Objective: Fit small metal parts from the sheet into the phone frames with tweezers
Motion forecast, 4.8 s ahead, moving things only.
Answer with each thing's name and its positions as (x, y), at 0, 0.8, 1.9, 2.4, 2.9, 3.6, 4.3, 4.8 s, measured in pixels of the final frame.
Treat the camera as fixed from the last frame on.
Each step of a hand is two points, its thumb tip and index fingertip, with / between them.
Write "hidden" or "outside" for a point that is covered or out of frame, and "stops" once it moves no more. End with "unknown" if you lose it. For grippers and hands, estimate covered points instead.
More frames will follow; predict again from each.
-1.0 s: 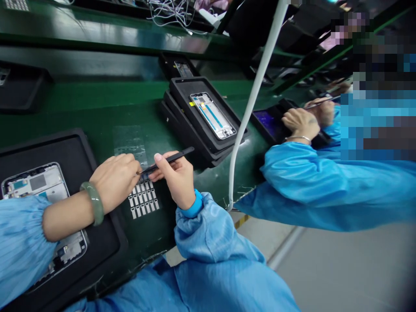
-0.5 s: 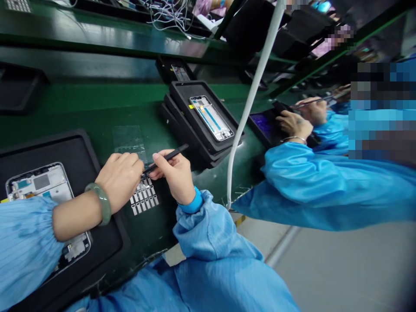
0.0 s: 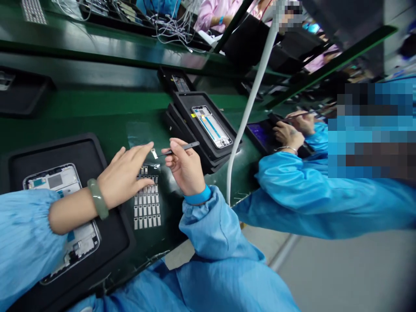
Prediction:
black tweezers: (180, 149) (62, 137) (61, 144) (59, 140) (58, 149) stops
small metal part: (155, 153) (20, 167) (33, 170) hidden hidden hidden hidden hidden
left hand: (151, 178)/(154, 146) (27, 200)/(28, 178) (34, 204)/(47, 177) (35, 202)/(47, 178) (37, 202)/(48, 177) stops
right hand: (170, 141)/(170, 140) (24, 141)/(44, 141) (28, 153)/(45, 153) (29, 147)/(41, 142) (33, 157)/(33, 154) (33, 157)/(35, 150) (32, 157)/(32, 150) (28, 158)/(28, 152)

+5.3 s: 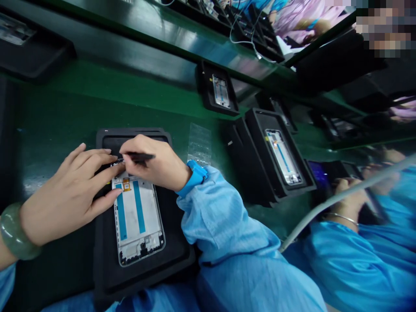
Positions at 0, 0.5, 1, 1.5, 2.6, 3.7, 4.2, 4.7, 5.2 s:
black tweezers: (138, 157) (144, 135) (187, 67) (233, 186) (225, 189) (169, 138) (160, 139) (158, 141) (155, 141)
black tray with phone frame: (140, 212) (141, 215) (57, 49) stops
black tray with phone frame: (218, 88) (218, 88) (217, 82) (198, 82) stops
small metal part: hidden hidden hidden hidden (197, 193) (133, 155) (130, 158) (130, 159) hidden
left hand: (119, 193)/(124, 168) (113, 191)/(128, 167) (90, 191)/(99, 150) (185, 225)/(191, 200) (192, 227)/(194, 204) (122, 191)/(119, 161) (121, 190)/(122, 167) (122, 190)/(127, 163) (124, 185)/(131, 163)
right hand: (124, 157)/(116, 156) (151, 132)/(146, 128) (178, 73)/(182, 85) (221, 181)/(218, 183) (211, 183)/(211, 185) (147, 139)/(147, 133) (138, 141)/(143, 140) (135, 142)/(141, 141) (131, 148)/(138, 142)

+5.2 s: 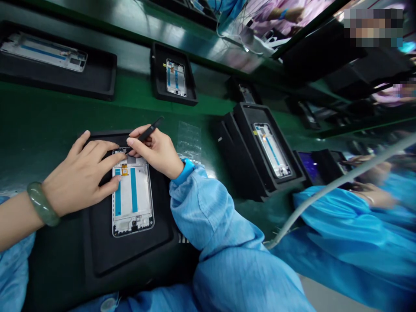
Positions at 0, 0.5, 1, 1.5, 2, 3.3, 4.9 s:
black tweezers: (146, 134) (151, 132) (146, 136) (149, 134) (144, 137) (155, 129) hidden
right hand: (124, 141)/(131, 136) (133, 135)/(133, 128) (130, 140)/(128, 134) (131, 139)/(131, 132) (128, 141)/(126, 137) (156, 130)/(148, 120) unknown

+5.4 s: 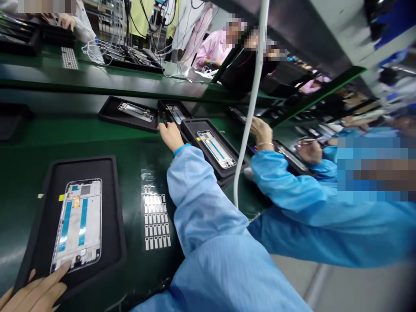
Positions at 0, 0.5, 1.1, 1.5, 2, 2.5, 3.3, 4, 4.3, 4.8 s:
black tweezers: (165, 119) (176, 174) (165, 180) (163, 181) (168, 175) (118, 164) (99, 170) stops
small metal part: hidden hidden hidden hidden (147, 188) (121, 188) (72, 189) (75, 186) stops
right hand: (161, 123)/(160, 132) (161, 172)/(167, 176) (150, 180)/(155, 185) (149, 181)/(155, 185) (155, 172)/(158, 177) (98, 166)/(105, 167) (74, 174)/(86, 178) stops

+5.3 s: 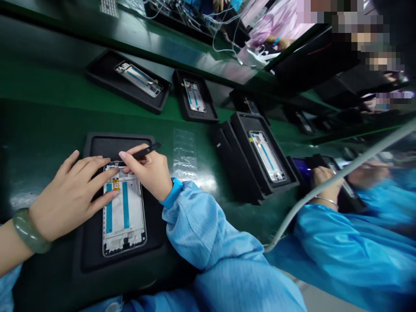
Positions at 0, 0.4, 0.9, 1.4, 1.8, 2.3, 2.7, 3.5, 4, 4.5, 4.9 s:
black tweezers: (140, 153) (141, 146) (139, 150) (129, 157) (139, 149) (129, 153) (137, 147) (137, 146) (140, 146) (132, 148) (131, 147)
left hand: (115, 194)/(118, 170) (117, 194)/(118, 170) (117, 194)/(119, 169) (117, 194)/(118, 168) (117, 194)/(119, 168) (117, 194)/(118, 168) (118, 194)/(117, 166) (116, 191)/(118, 169) (114, 172)/(109, 158) (114, 173)/(107, 157) (113, 172)/(105, 153)
right hand: (121, 152)/(126, 156) (122, 148)/(125, 143) (122, 153)/(123, 147) (118, 157)/(115, 155) (119, 153)/(120, 149) (114, 155)/(114, 150) (119, 151)/(118, 146) (122, 147)/(121, 148) (137, 147)/(133, 139) (113, 153)/(112, 148) (113, 154)/(112, 148)

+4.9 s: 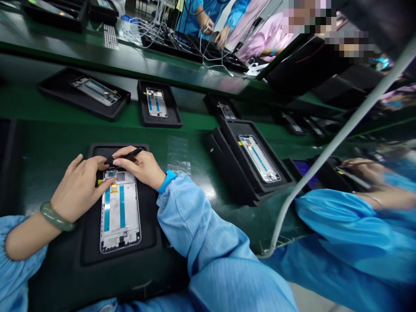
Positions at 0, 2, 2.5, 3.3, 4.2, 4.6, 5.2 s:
black tweezers: (129, 155) (190, 136) (203, 147) (198, 172) (191, 169) (192, 170) (201, 174)
clear sheet of small metal parts: (179, 159) (179, 159) (179, 159) (179, 159) (179, 159) (183, 194) (179, 192)
right hand: (112, 161)/(112, 156) (189, 120)/(184, 126) (217, 130)/(199, 137) (191, 169)/(190, 169) (180, 165)/(184, 169) (183, 164)/(187, 169) (192, 166)/(193, 172)

